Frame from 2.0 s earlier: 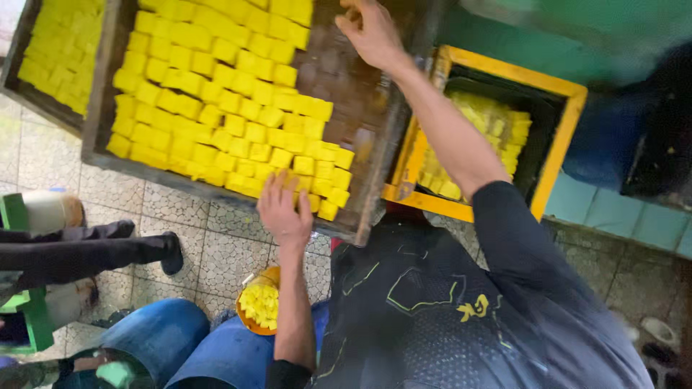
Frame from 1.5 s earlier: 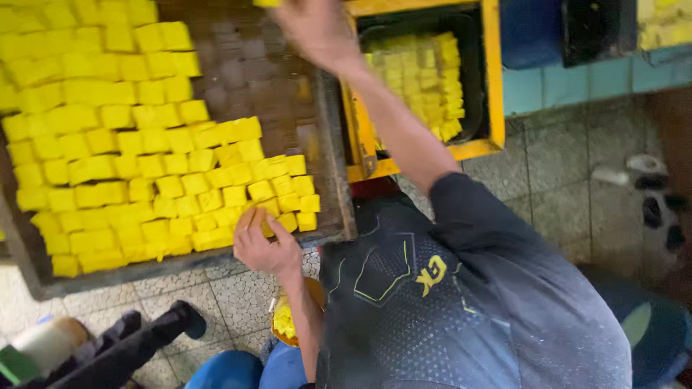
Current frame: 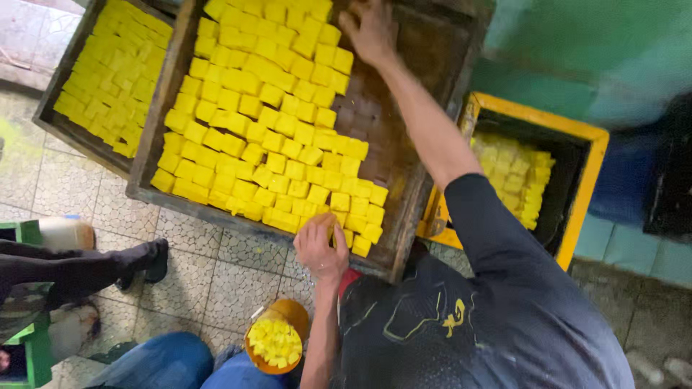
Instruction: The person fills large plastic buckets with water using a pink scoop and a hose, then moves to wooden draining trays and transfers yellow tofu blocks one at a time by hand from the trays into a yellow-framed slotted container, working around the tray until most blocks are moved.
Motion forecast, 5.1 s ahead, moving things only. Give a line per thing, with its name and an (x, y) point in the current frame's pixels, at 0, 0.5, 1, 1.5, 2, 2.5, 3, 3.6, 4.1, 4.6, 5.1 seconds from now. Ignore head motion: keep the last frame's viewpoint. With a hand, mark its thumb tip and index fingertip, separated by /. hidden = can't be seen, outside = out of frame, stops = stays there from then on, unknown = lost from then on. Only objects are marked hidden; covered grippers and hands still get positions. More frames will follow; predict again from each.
stack of yellow tofu blocks: (334, 58) (330, 60) (303, 151) (310, 185) (305, 186) (322, 194) (487, 176) hidden hidden hidden hidden
pair of yellow tofu blocks: hidden hidden (330, 75) (322, 70) (328, 100) hidden hidden hidden hidden hidden hidden
yellow tofu block: hidden hidden hidden hidden hidden hidden hidden (352, 153) (342, 173) (528, 164) hidden
left hand: (336, 224)/(332, 217) (338, 225)/(335, 217) (288, 150)/(289, 140) (295, 175)/(311, 164) (286, 180)/(301, 168) (268, 176)/(296, 156) (449, 177)/(454, 160) (287, 210)/(276, 197) (296, 215)/(285, 204) (288, 216)/(280, 207) (290, 214)/(282, 206)

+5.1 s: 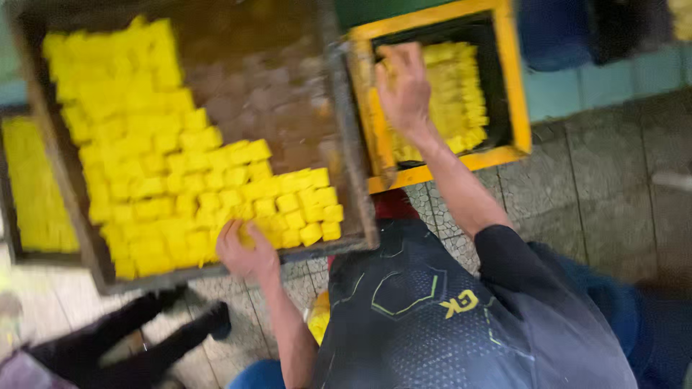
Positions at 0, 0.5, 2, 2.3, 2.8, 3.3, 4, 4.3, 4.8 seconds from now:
stack of yellow tofu blocks: hidden (248, 143) (197, 188) (218, 202) (212, 204) (213, 199) (363, 139) (402, 101) hidden
left hand: (252, 225)/(241, 222) (266, 218)/(254, 212) (192, 192)/(189, 179) (183, 206)/(201, 183) (186, 203)/(193, 180) (185, 199)/(197, 174) (303, 154)/(307, 126) (238, 188)/(248, 173) (263, 224)/(249, 212)
right hand: (378, 74)/(381, 57) (252, 154)/(250, 137) (231, 175)/(222, 148) (243, 174)/(237, 159) (238, 176)/(234, 157) (218, 218)/(203, 191) (360, 135)/(356, 106) (398, 115)/(408, 84) (326, 182)/(324, 165)

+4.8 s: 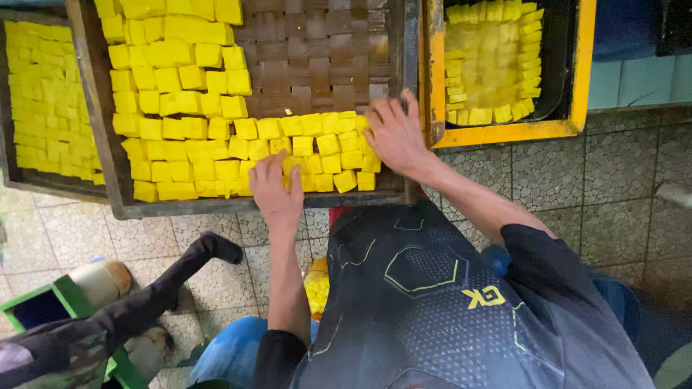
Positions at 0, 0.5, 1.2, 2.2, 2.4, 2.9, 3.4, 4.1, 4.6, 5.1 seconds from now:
pair of yellow tofu blocks: (364, 125) (380, 108) hidden hidden hidden hidden hidden hidden hidden hidden
stack of yellow tofu blocks: hidden hidden hidden (269, 169) (249, 174) (227, 181) (248, 139) (369, 89) (474, 91) hidden
left hand: (295, 170)/(282, 154) (298, 190)/(283, 184) (287, 173)/(272, 164) (242, 166)/(252, 153) (222, 177)/(231, 162) (201, 185)/(211, 168) (194, 168)/(197, 137) (311, 100)/(296, 78) (264, 164)/(252, 153) (232, 166)/(218, 156)
right hand: (367, 134)/(368, 115) (382, 118)/(389, 86) (427, 41)/(424, 32) (287, 127)/(286, 111) (277, 124)/(273, 103) (255, 144)/(252, 116) (253, 166)/(240, 128) (373, 88)/(365, 60) (464, 91)/(491, 57) (435, 82)/(452, 52)

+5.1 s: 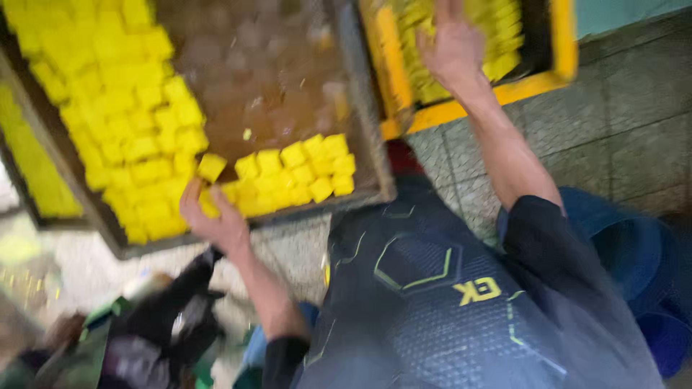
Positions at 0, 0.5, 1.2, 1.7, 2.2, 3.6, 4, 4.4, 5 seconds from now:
stack of yellow tofu blocks: (324, 148) (319, 150) (324, 141) outside hidden hidden hidden hidden hidden
stack of yellow tofu blocks: hidden hidden hidden hidden hidden (135, 36) (232, 144) (225, 156) (207, 174)
left hand: (217, 186)/(200, 179) (295, 164)/(289, 138) (293, 132)/(316, 105) (218, 189)/(207, 184) (239, 181)/(226, 178) (172, 136)/(160, 125) (206, 148)/(209, 126) (204, 158)/(210, 137) (173, 182)/(183, 152)
right hand: (410, 44)/(422, 4) (333, 159)/(327, 140) (318, 162)/(323, 111) (428, 13)/outside outside (159, 54)/(128, 30) outside outside (217, 194)/(182, 170)

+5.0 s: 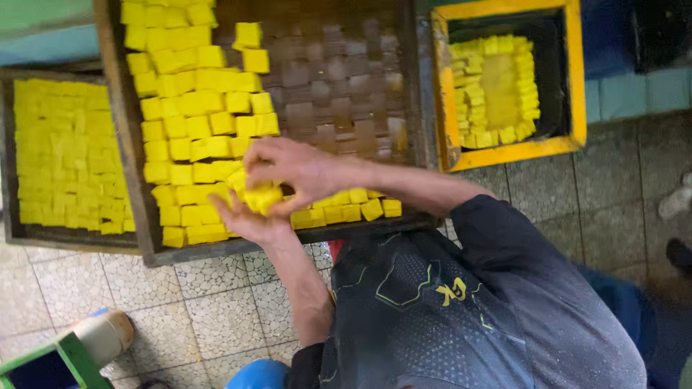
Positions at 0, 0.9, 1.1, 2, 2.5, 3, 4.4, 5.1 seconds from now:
stack of yellow tofu blocks: (257, 192) (474, 106) hidden hidden hidden hidden hidden hidden
pair of yellow tofu blocks: (252, 48) (252, 48) (252, 48) (249, 66) (227, 166) (270, 175) (483, 83) hidden
left hand: (215, 198)/(230, 171) (233, 219)/(228, 213) (256, 210)/(244, 205) (270, 202)/(260, 196) (188, 181)/(192, 168) (229, 160)/(252, 138) (180, 287)/(180, 279) (214, 310)/(207, 315)
right hand: (272, 210)/(251, 181) (471, 123)/(480, 85) (460, 68)/(465, 42) (249, 81)/(245, 53) (211, 177)/(192, 137) (238, 175)/(250, 178) (466, 97)/(469, 62) (496, 82)/(505, 74)

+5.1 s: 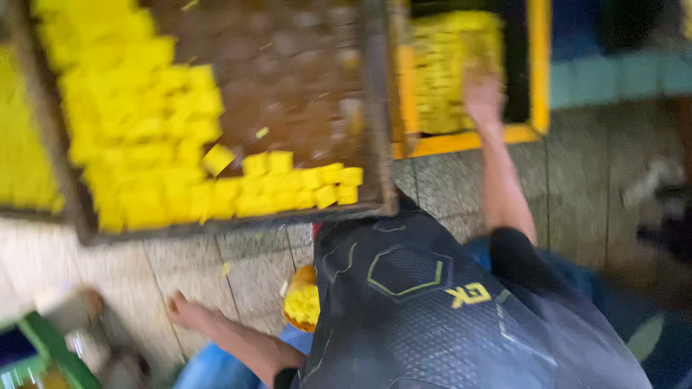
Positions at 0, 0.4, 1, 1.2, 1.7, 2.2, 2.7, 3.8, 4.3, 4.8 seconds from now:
stack of yellow tofu blocks: hidden hidden hidden hidden (234, 168) (215, 175) (232, 168) (199, 166) (219, 163) (454, 68)
left hand: (170, 291)/(164, 296) (216, 153)/(212, 132) (234, 163)/(215, 146) (245, 159)/(226, 150) (211, 170)/(216, 152) (192, 177)/(191, 156) (210, 168)/(215, 155) (161, 180)/(174, 145) (178, 168)/(200, 134) (218, 173)/(216, 153)
right hand: (467, 63)/(478, 54) (287, 146)/(283, 126) (275, 167)/(274, 144) (267, 169)/(263, 142) (220, 52)/(219, 40) (214, 35)/(217, 15) (222, 72)/(214, 50) (202, 80)/(189, 62) (224, 186)/(221, 112) (440, 77)/(464, 41)

